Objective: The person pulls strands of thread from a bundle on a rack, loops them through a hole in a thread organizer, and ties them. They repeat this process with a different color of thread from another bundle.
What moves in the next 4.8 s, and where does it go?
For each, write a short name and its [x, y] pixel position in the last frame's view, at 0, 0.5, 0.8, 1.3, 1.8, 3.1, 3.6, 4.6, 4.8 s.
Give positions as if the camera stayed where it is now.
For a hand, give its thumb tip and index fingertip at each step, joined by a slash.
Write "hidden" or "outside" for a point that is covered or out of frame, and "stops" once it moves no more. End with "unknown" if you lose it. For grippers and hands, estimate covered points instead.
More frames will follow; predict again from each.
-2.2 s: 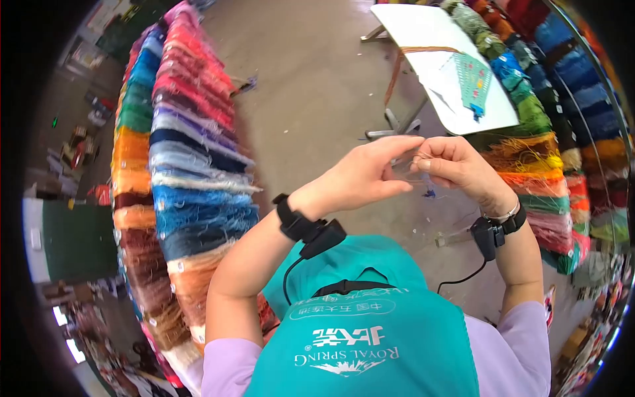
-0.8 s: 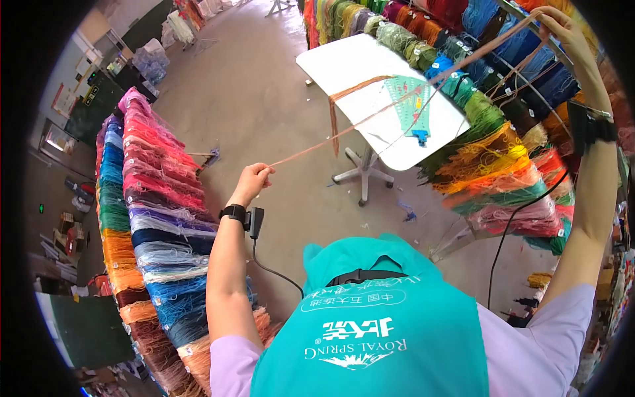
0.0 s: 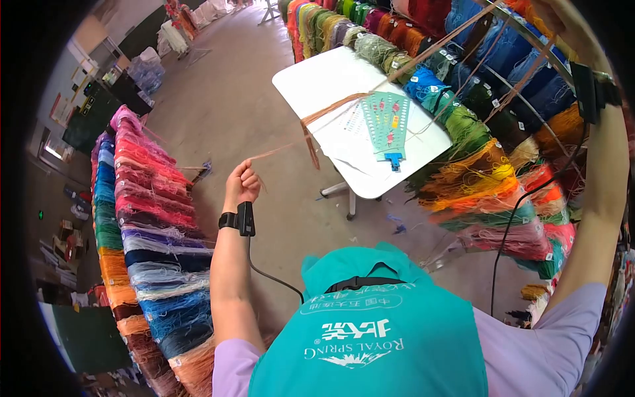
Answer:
peach-brown thread strands: [442, 42] [430, 36] [422, 32] [404, 24] [262, 158] [430, 184] [424, 204] [395, 96] [395, 86]

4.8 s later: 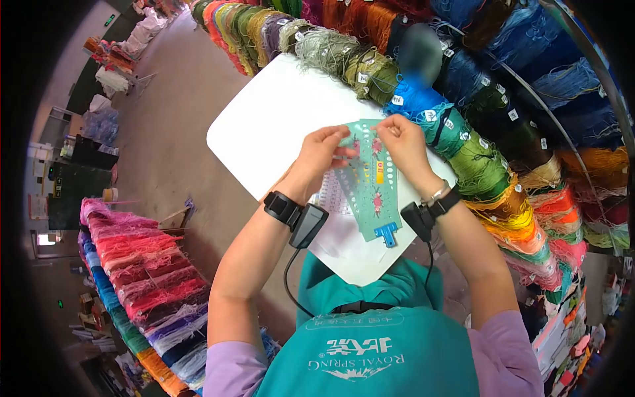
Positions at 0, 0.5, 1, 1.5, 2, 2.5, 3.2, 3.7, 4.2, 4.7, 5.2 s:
peach-brown thread strands: [371, 129] [368, 124] [363, 124] [355, 128] [362, 134] [365, 128] [287, 129] [275, 129] [287, 120] stops
peach-brown thread strands: hidden hidden hidden hidden hidden hidden hidden hidden [317, 133] [330, 129] [333, 123]
left hand: [341, 133]/[350, 132] [358, 117]/[361, 118] [362, 123]/[365, 118] [345, 119]/[347, 121] [359, 123]/[360, 131] [365, 124]/[364, 127] [249, 126]/[247, 129] [331, 129]/[331, 129] [302, 136]/[302, 133] [330, 133]/[326, 131] [332, 127]/[331, 125]
right hand: [379, 129]/[380, 132] [374, 121]/[374, 124] [372, 123]/[374, 124] [367, 126]/[371, 125] [359, 125]/[371, 122] [364, 121]/[364, 120] [362, 117]/[368, 124] [370, 125]/[368, 122] [360, 130]/[360, 123] [342, 132]/[342, 124] [344, 130]/[343, 124]

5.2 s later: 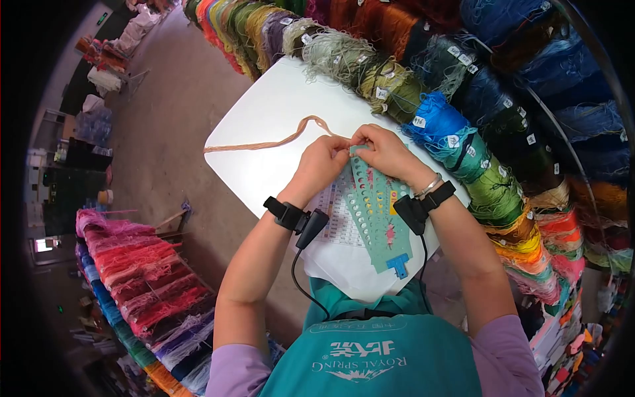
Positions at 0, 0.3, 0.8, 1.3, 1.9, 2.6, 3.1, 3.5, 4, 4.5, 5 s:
peach-brown thread strands: [295, 135] [295, 135] [295, 135] [295, 135] [288, 148] [262, 123] [303, 151] stops
peach-brown thread strands: [350, 148] [346, 158] [289, 149] [272, 160] [278, 172] [264, 135] [285, 110] stops
peach-brown thread strands: [301, 196] [301, 196] [301, 196] [301, 196] [298, 192] [262, 180] [273, 149] stops
green thread organizer cards with blue clip: [379, 208] [379, 209] [372, 210] [374, 209] [393, 214] [388, 130] [401, 224] [401, 227] [401, 225] [402, 224] [403, 218]
printed paper color chart: [344, 230] [344, 230] [344, 230] [344, 230] [343, 252] [364, 238] [352, 238] [361, 234] stops
left hand: [347, 150]/[345, 145] [343, 162]/[340, 163] [263, 151]/[265, 141] [335, 234]/[335, 220] [389, 238]/[386, 237] [360, 268]/[358, 243] [345, 275]/[337, 258] [336, 268]/[328, 251] [335, 265]/[333, 248] [331, 265]/[328, 247] [329, 265]/[326, 248]
right hand: [361, 153]/[359, 146] [362, 152]/[359, 146] [362, 151]/[357, 147] [397, 219]/[400, 219] [416, 234]/[417, 228] [425, 122]/[398, 105] [416, 241]/[409, 234] [416, 243]/[409, 234] [416, 240]/[409, 234] [419, 236]/[411, 230] [423, 228]/[414, 223]

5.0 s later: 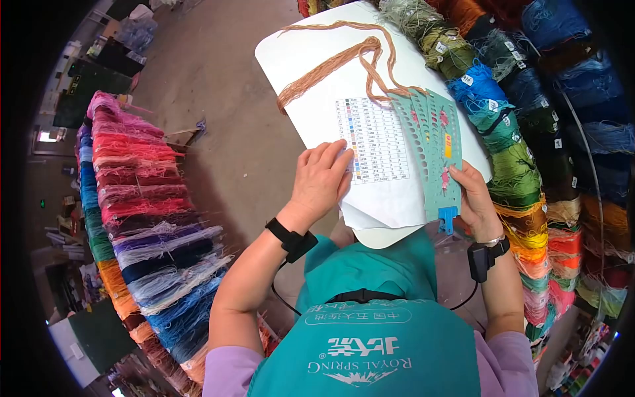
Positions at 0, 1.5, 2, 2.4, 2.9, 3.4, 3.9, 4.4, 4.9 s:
green thread organizer cards with blue clip: [435, 151] [437, 146] [414, 160] [402, 157] [383, 211] stops
left hand: [345, 175]/[350, 153] [353, 178]/[358, 158] [367, 187]/[372, 164] [263, 272]/[253, 258] outside outside outside outside outside
right hand: [451, 167]/[442, 162] [455, 168]/[445, 159] [435, 183]/[449, 176] [425, 191]/[432, 181] [276, 382]/[277, 381] outside outside outside outside

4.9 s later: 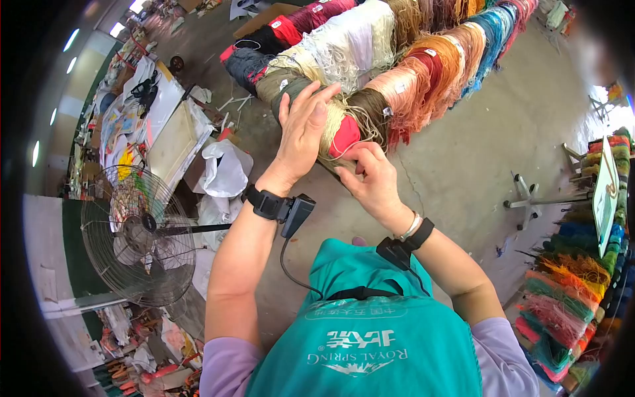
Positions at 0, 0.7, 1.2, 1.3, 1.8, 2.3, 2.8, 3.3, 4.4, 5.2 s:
beige thread strands: hidden [343, 168] [354, 178] [353, 177] [351, 182] [352, 183] [351, 182] [346, 176] [356, 154] [346, 164]
left hand: [323, 105]/[338, 90] [329, 108]/[342, 94] [333, 112]/[342, 95] [322, 118]/[329, 103] [345, 180]/[349, 177] [345, 182]/[349, 180] [340, 181]/[346, 178] [334, 175]/[337, 171] [338, 106]/[350, 89] [344, 114]/[354, 100]
right hand: [342, 171]/[349, 156] [350, 179]/[350, 176] [367, 178]/[363, 181] [367, 180]/[363, 181] [359, 185]/[356, 186] [357, 186]/[356, 185] [357, 182]/[355, 183] [356, 182]/[354, 183] [361, 162]/[367, 154] [354, 176]/[356, 180]

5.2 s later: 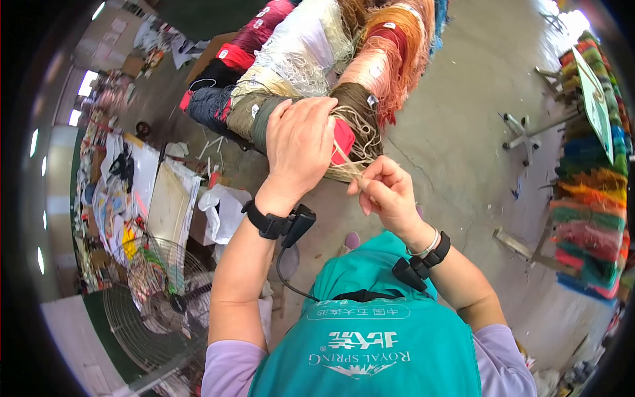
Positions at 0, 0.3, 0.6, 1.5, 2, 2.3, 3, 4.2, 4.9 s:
beige thread strands: [352, 171] [353, 175] [355, 178] [414, 222] [422, 259] [442, 286] [495, 250] [476, 331] [485, 286]
left hand: [331, 119]/[336, 101] [331, 124]/[334, 106] [332, 123]/[334, 106] [333, 123]/[335, 105] [334, 123]/[336, 107] [332, 124]/[334, 108] [321, 113]/[324, 104] [331, 118]/[339, 105] [341, 84]/[345, 84]
right hand: [364, 180]/[367, 183] [362, 184]/[361, 189] [357, 187]/[351, 187] [466, 315]/[463, 318] [470, 377]/[469, 378] outside [496, 384]/[491, 382] outside [507, 387]/[504, 390]

